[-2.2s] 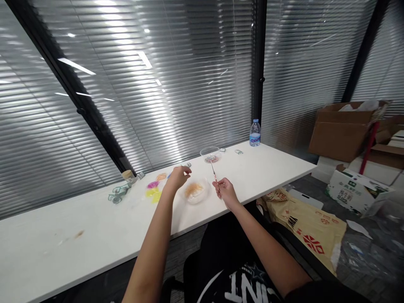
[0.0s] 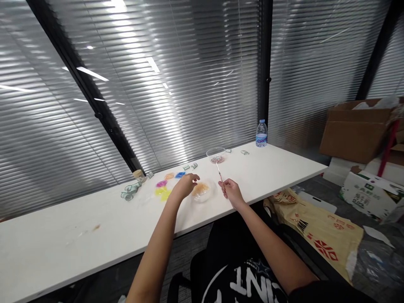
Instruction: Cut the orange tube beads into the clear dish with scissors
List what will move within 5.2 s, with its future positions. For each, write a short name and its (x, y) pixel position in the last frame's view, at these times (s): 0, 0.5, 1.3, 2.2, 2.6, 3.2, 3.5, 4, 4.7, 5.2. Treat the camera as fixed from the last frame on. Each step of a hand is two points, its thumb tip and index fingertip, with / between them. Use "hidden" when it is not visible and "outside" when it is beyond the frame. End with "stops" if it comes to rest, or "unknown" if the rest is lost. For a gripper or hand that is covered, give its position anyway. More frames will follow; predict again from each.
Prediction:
small scissors: (222, 181) (221, 180) (211, 185) (204, 192) (206, 194) (206, 195) (206, 195) (211, 192) (210, 192) (213, 189)
left hand: (200, 182)/(198, 180) (204, 184)/(201, 182) (189, 178)/(188, 177) (191, 180)/(191, 177) (193, 180)/(193, 180) (195, 182)/(195, 181) (195, 181)/(195, 181) (192, 179)/(191, 178) (191, 174)/(190, 173) (197, 174)/(196, 172)
right hand: (219, 181)/(218, 184) (219, 181)/(218, 184) (211, 191)/(211, 192) (203, 200)/(208, 202) (204, 199)/(208, 202) (205, 199)/(207, 202) (205, 199)/(206, 200) (208, 195)/(209, 199) (208, 194)/(208, 195) (210, 192)/(209, 195)

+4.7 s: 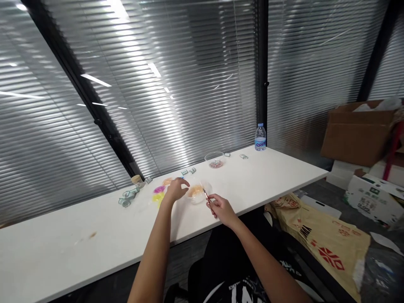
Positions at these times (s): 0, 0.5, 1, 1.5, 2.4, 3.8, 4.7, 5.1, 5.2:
right hand: (206, 201)/(206, 202) (207, 199)/(207, 202) (208, 199)/(207, 203) (207, 200)/(207, 203) (208, 201)/(207, 204) (199, 209)/(203, 211) (201, 208)/(203, 209) stops

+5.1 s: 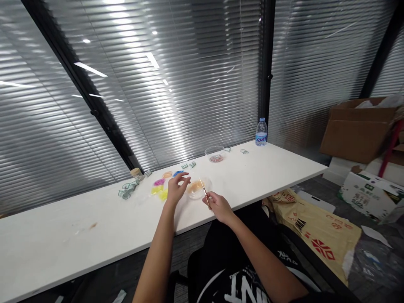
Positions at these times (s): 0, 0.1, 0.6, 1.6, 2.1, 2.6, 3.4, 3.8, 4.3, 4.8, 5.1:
left hand: (190, 177)/(188, 174) (191, 176)/(190, 174) (201, 184)/(199, 182) (199, 182)/(197, 180) (206, 184)/(204, 183) (199, 181)/(196, 180) (203, 178)/(200, 177) (198, 175)/(195, 176) (200, 176)/(199, 178) stops

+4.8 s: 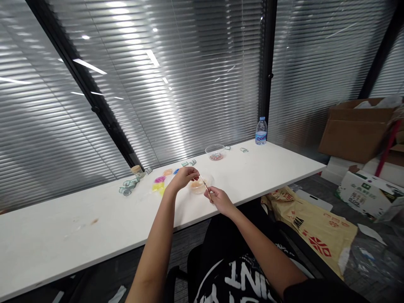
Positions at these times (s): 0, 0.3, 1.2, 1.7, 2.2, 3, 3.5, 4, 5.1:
small scissors: (208, 190) (208, 190) (211, 185) (214, 183) (214, 183) (213, 183) (213, 183) (213, 183) (211, 186)
left hand: (201, 173)/(200, 176) (201, 174)/(199, 176) (199, 175)/(196, 176) (206, 177)/(204, 176) (207, 179)/(205, 178) (199, 176)/(195, 177) (207, 182)/(205, 181) (205, 179)/(202, 179) (199, 173)/(198, 174)
right hand: (204, 193)/(204, 195) (204, 194)/(204, 194) (207, 189)/(206, 191) (211, 184)/(209, 189) (211, 184)/(209, 189) (210, 186)/(208, 189) (210, 186)/(208, 189) (210, 186)/(209, 190) (208, 189)/(206, 192)

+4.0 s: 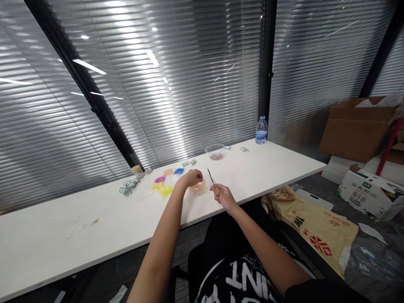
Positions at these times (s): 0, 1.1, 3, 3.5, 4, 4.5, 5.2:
small scissors: (213, 183) (211, 186) (208, 189) (209, 187) (213, 184) stops
left hand: (205, 179)/(203, 179) (199, 173)/(198, 174) (200, 176)/(199, 178) (200, 176)/(198, 177) (204, 180)/(203, 178) (206, 184)/(204, 182) (199, 178)/(198, 178)

